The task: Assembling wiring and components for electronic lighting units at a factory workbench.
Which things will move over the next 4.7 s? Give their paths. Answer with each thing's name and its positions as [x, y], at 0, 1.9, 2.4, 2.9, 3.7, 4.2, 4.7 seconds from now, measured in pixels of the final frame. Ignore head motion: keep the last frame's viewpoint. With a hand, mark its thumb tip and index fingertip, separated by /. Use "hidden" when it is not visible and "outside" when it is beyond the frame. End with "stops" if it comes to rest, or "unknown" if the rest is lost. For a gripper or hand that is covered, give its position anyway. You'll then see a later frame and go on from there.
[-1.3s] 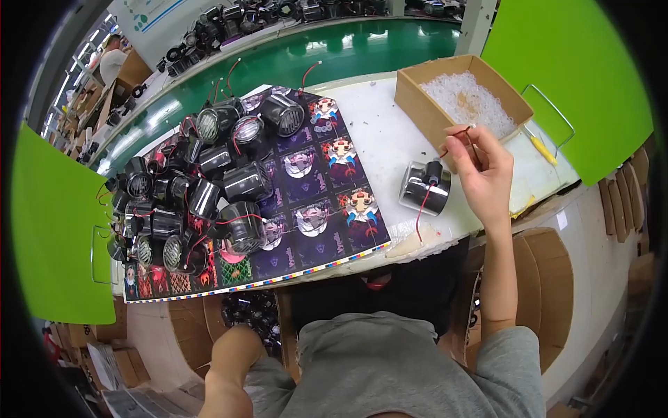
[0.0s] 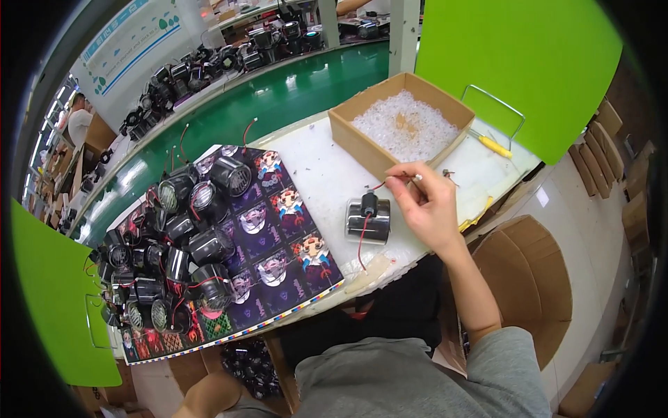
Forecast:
thin metal tweezers: [420, 191] [418, 184] [418, 185] [419, 190] [417, 175] stops

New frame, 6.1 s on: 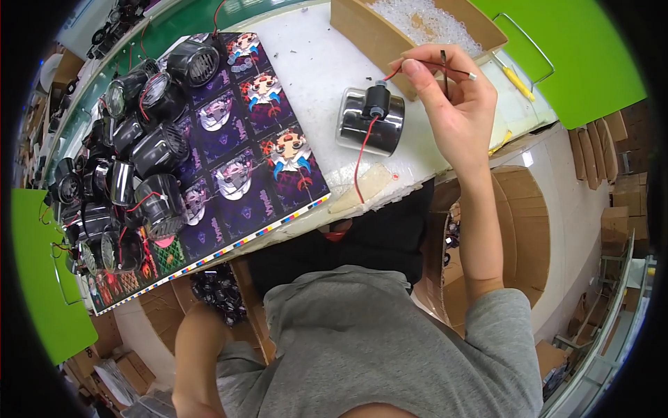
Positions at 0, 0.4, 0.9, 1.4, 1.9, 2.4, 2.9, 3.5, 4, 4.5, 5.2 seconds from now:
black cylindrical lamp with red wires: [371, 120] [372, 115] [489, 170] [454, 230] [432, 237] hidden hidden hidden hidden hidden hidden
black cylindrical lamp with red wires: [160, 206] [160, 206] [160, 206] [160, 206] [160, 206] [160, 206] [160, 206] [160, 206] [160, 206] [160, 206] [191, 203]
thin metal tweezers: [445, 73] [441, 76] [581, 190] hidden hidden hidden [450, 240] hidden hidden hidden hidden
right hand: [408, 63]/[406, 58] [406, 64]/[409, 56] [554, 175]/[558, 167] [468, 233]/[467, 233] [428, 242]/[434, 241] [426, 256]/[425, 260] [460, 202]/[453, 192] [332, 47]/[331, 31] [342, 5]/[339, 3] [274, 53]/[265, 53] [268, 55]/[267, 53]

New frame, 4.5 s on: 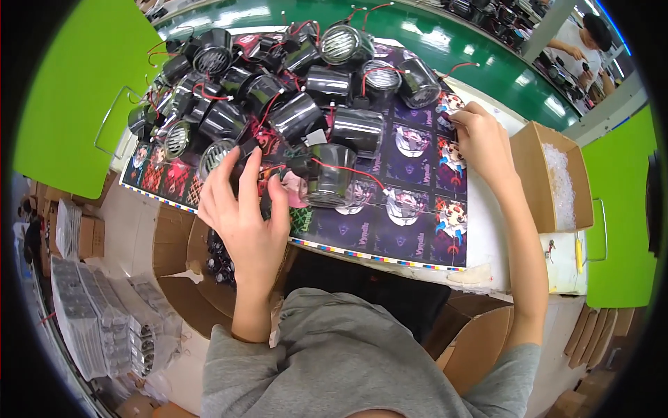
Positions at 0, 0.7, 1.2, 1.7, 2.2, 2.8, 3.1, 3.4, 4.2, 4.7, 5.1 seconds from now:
black cylindrical lamp with red wires: [328, 173] [361, 195] [445, 201] [446, 177] [454, 178] stops
thin metal tweezers: hidden hidden hidden hidden [535, 130] [528, 142] [512, 149] [509, 150] [508, 143] [516, 144] [516, 142]
left hand: [270, 181]/[256, 153] [376, 175]/[366, 175] [431, 126]/[428, 152] [507, 119]/[494, 129] [488, 117]/[480, 109] [484, 119]/[479, 118] [477, 115]/[474, 116] [477, 115]/[475, 116] [479, 116]/[475, 119] [482, 120]/[490, 118] [483, 121]/[485, 67]
right hand: [463, 126]/[455, 119] [462, 125]/[461, 123] [469, 123]/[468, 116] [489, 109]/[486, 101] [504, 118]/[505, 102] [499, 114]/[502, 93] [487, 121]/[485, 100] [489, 119]/[492, 102] [484, 113]/[483, 105] [496, 113]/[499, 104] [489, 117]/[489, 103]

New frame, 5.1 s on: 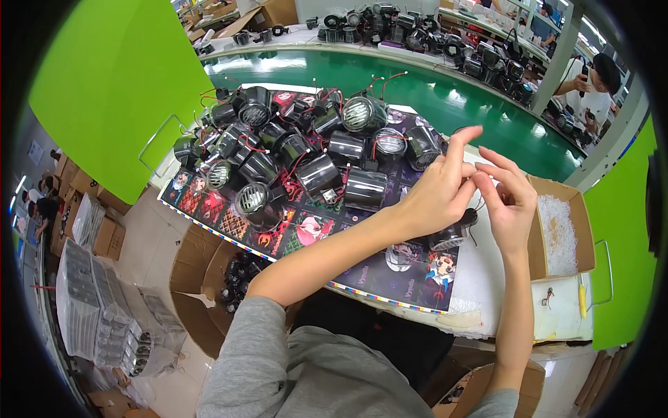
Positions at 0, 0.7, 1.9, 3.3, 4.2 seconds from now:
black cylindrical lamp with red wires: [447, 232] [458, 230] [455, 219] [459, 209] [458, 215]
left hand: [475, 179]/[475, 130] [474, 226]/[486, 201] [466, 190]/[465, 185] [459, 188]/[456, 176] [460, 190]/[457, 180]
right hand: [480, 175]/[480, 162] [508, 160]/[504, 155] [490, 196]/[471, 181] [479, 199]/[468, 178] [478, 206]/[469, 179]

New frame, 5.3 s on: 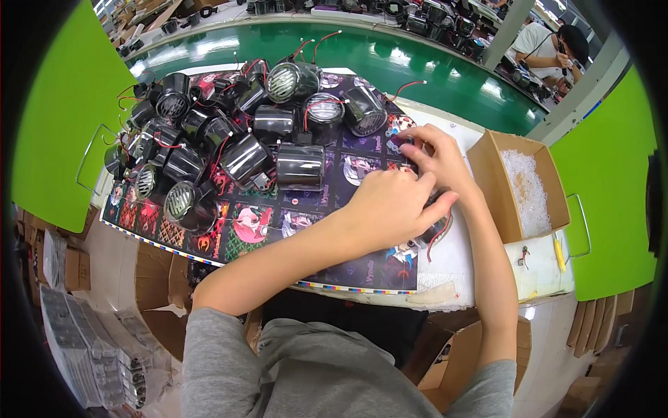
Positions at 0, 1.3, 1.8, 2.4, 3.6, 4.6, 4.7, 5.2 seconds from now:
black cylindrical lamp with red wires: [430, 225] [407, 234] [409, 213] [408, 210] [411, 181] stops
thin metal tweezers: hidden hidden hidden [471, 147] hidden [456, 176] [449, 179] hidden
left hand: [445, 199]/[423, 189] [445, 220]/[433, 223] [434, 139]/[442, 154] [433, 139]/[436, 153] [421, 156]/[424, 140] [413, 158]/[417, 145] [409, 156]/[415, 143] [408, 155]/[415, 139]
right hand: [407, 151]/[405, 137] [432, 134]/[432, 133] [450, 121]/[444, 114] [442, 130]/[442, 114] [445, 144]/[441, 122] [440, 168]/[423, 146] [437, 169]/[422, 147] [435, 170]/[422, 146]

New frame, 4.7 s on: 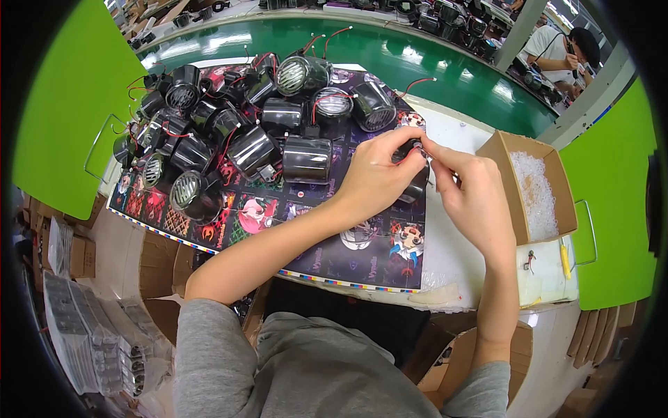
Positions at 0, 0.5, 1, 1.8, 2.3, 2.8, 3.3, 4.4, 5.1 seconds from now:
black cylindrical lamp with red wires: [413, 180] [415, 181] [415, 175] [416, 173] [420, 178] [418, 182] [412, 185] [494, 321] hidden
left hand: [417, 153]/[422, 140] [415, 152]/[423, 136] [412, 147]/[419, 131] [412, 155]/[417, 134] [424, 173]/[431, 151] [421, 148]/[428, 141] [422, 143]/[421, 148] [431, 171]/[439, 154] [366, 117]/[380, 89]
right hand: [444, 167]/[429, 144] [442, 168]/[429, 143] [438, 165]/[426, 136] [443, 160]/[434, 137] [453, 155]/[448, 144] [456, 137]/[450, 135] [428, 140]/[428, 138] [574, 343]/[572, 339] [450, 348]/[447, 346]

